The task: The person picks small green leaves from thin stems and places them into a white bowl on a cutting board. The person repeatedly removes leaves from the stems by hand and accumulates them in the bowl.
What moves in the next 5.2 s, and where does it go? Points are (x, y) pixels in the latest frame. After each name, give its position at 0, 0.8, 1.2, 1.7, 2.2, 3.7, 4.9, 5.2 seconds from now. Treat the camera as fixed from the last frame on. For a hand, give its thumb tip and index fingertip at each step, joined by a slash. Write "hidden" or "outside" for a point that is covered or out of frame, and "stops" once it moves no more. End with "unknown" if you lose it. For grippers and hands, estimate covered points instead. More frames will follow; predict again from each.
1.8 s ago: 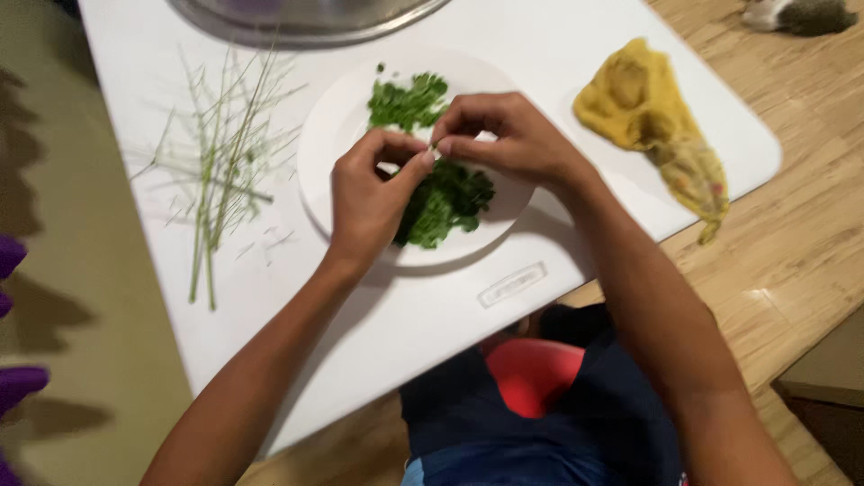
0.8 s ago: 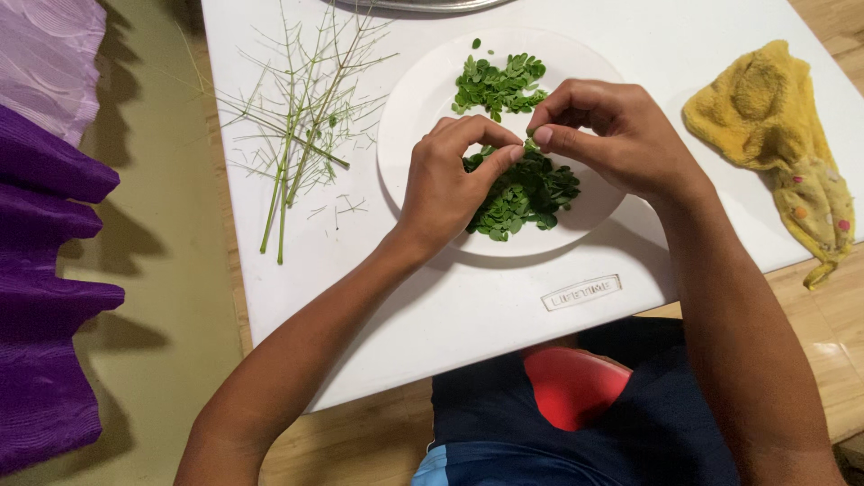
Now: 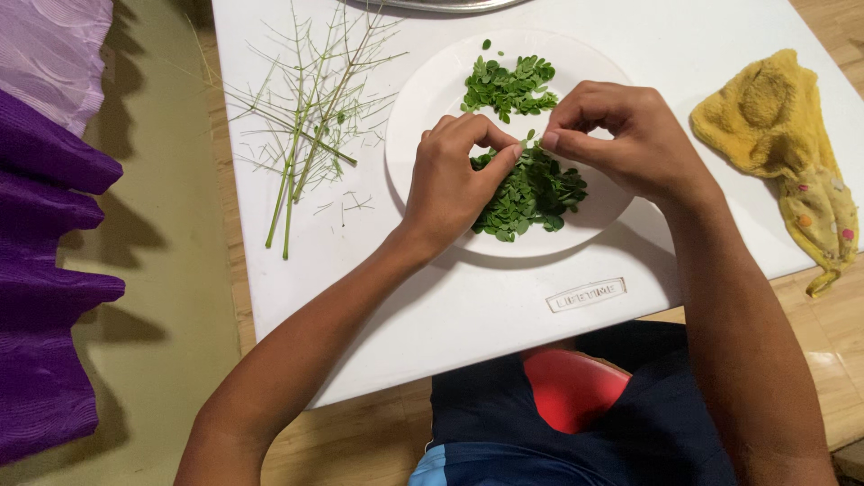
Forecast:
small green leafy sprig: hidden hidden hidden (536, 104) (536, 104) (546, 53) (498, 123) (496, 123)
left hand: (516, 150)/(505, 156) (401, 92)/(398, 95) (345, 92)/(350, 72) (398, 144)/(421, 122) (397, 147)/(421, 122) (408, 139)/(427, 106) (502, 134)/(496, 122) (497, 132)/(492, 125)
right hand: (547, 143)/(552, 142) (546, 145)/(544, 145) (564, 82)/(565, 78) (548, 74)/(549, 70) (547, 83)/(548, 76) (570, 47)/(578, 44) (504, 128)/(510, 123) (503, 128)/(508, 125)

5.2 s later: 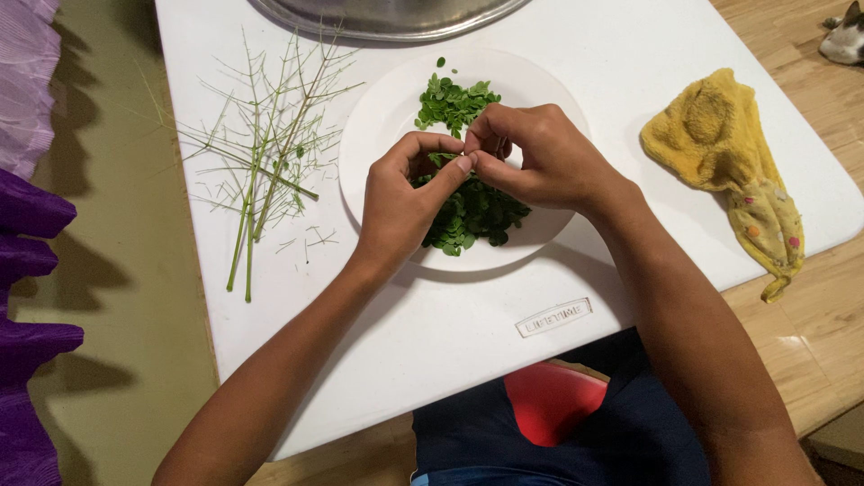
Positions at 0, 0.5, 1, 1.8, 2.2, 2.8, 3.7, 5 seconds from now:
small green leafy sprig: (466, 154) (467, 156) (467, 162) (468, 160) (470, 155) (473, 157) (479, 161) (488, 163)
left hand: (467, 162)/(462, 154) (467, 163)/(461, 157) (461, 163)/(459, 157) (462, 162)/(460, 156) (469, 161)/(467, 150) (472, 162)/(464, 154) (472, 165)/(471, 164) (480, 171)/(477, 166)
right hand: (473, 158)/(477, 154) (471, 160)/(479, 156) (474, 158)/(480, 155) (475, 161)/(474, 156) (477, 160)/(477, 152) (478, 157)/(477, 151) (487, 162)/(492, 158) (493, 161)/(501, 159)

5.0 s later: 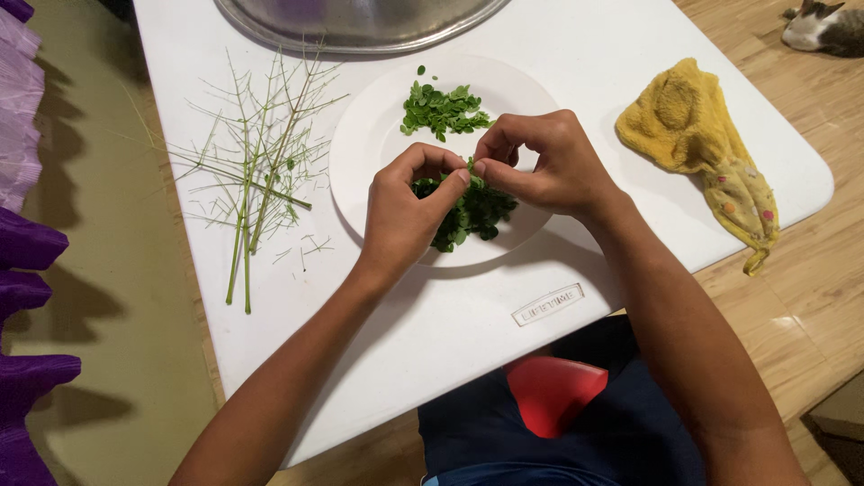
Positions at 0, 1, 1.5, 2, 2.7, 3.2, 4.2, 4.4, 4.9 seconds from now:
right hand: (476, 165)/(485, 162) (488, 158)/(491, 156) (481, 166)/(484, 165) (476, 168)/(481, 165) (476, 178)/(477, 172) (473, 177)/(467, 168) (476, 170)/(477, 166) (476, 165)/(480, 161) (480, 158)/(482, 155)

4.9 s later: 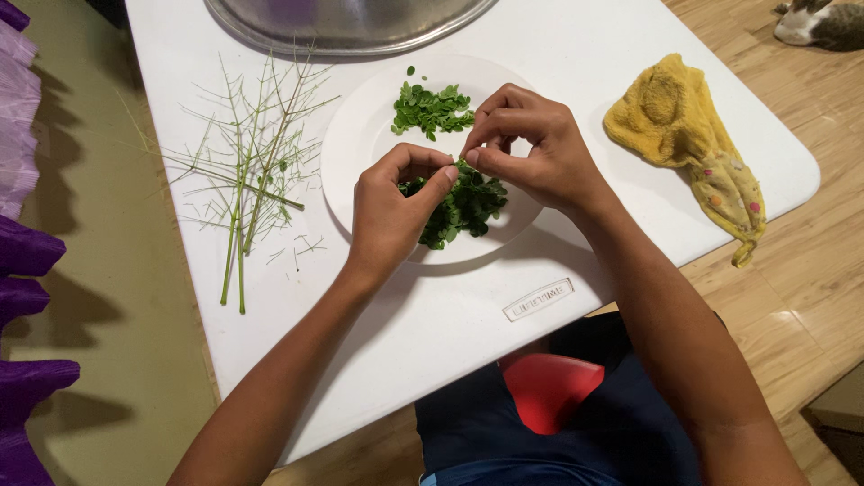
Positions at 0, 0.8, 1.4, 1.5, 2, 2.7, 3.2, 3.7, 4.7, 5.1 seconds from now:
small green leaf piece: hidden hidden hidden hidden hidden hidden hidden hidden (421, 88) (429, 68)
left hand: (453, 173)/(448, 169) (452, 171)/(446, 164) (450, 172)/(446, 167) (448, 172)/(444, 167) (448, 174)/(444, 168) (460, 177)/(449, 155) (403, 151)/(399, 141) (296, 166)/(310, 139) (349, 199)/(360, 171) (346, 196)/(354, 187)
right hand: (470, 157)/(473, 154) (463, 163)/(465, 162) (467, 156)/(470, 158) (467, 155)/(471, 157) (470, 145)/(476, 149) (463, 160)/(467, 158) (469, 147)/(470, 147) (512, 132)/(512, 124) (429, 92)/(424, 84) (437, 66)/(431, 61)

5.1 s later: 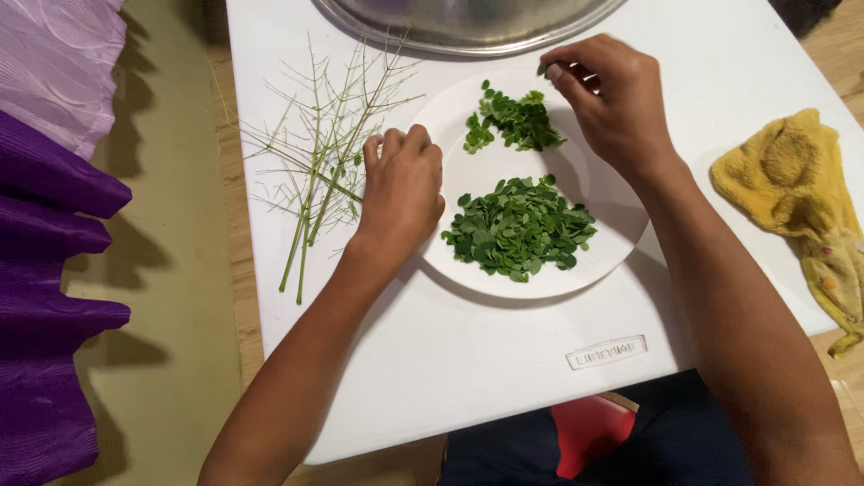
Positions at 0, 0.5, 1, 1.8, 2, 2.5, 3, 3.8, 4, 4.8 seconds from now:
small green leafy sprig: hidden hidden (548, 127) (522, 97) (489, 127) (490, 154) (516, 135) (496, 172) (503, 165) (492, 171)
left hand: (421, 188)/(430, 180) (422, 182)/(435, 161) (424, 189)/(441, 167) (383, 176)/(399, 159) (456, 156)/(442, 119) (485, 162)/(478, 155) (486, 163)/(479, 157) (498, 181)/(481, 170) (500, 183)/(482, 173) (487, 176)/(477, 175)
right hand: (553, 69)/(547, 62) (543, 135)/(558, 135) (570, 111)/(573, 109) (547, 98)/(550, 101) (510, 128)/(510, 128) (500, 148)/(502, 149) (528, 128)/(525, 131) (504, 164)/(508, 163) (506, 148)/(510, 151) (500, 166)/(504, 165)

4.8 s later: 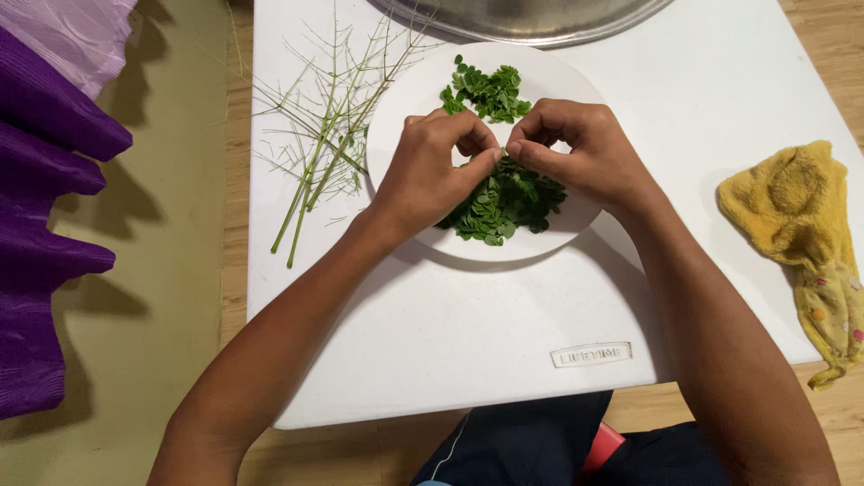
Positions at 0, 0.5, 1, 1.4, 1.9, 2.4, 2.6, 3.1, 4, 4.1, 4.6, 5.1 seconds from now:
small green leafy sprig: hidden hidden (491, 77) (491, 57) (497, 141) (520, 151) (526, 144) (520, 158) hidden hidden hidden hidden
small green leafy sprig: hidden hidden hidden hidden hidden hidden hidden hidden (523, 114) (523, 114) (505, 125) (509, 146)
left hand: (498, 157)/(488, 155) (373, 92)/(361, 95) (423, 124)/(411, 116) (434, 127)/(424, 122) (514, 158)/(492, 121) (508, 153)/(502, 145) (504, 149)/(499, 143) (516, 161)/(510, 143) (392, 105)/(393, 80) (397, 108)/(404, 85) (463, 129)/(455, 102) (506, 155)/(501, 142)
right hand: (513, 149)/(517, 149) (546, 102)/(543, 98) (504, 78)/(503, 71) (508, 64)/(509, 59) (522, 148)/(525, 129) (534, 150)/(541, 137) (544, 146)/(550, 133) (532, 160)/(537, 147) (535, 117)/(543, 115) (534, 113)/(542, 113) (525, 132)/(529, 131) (511, 154)/(519, 148)

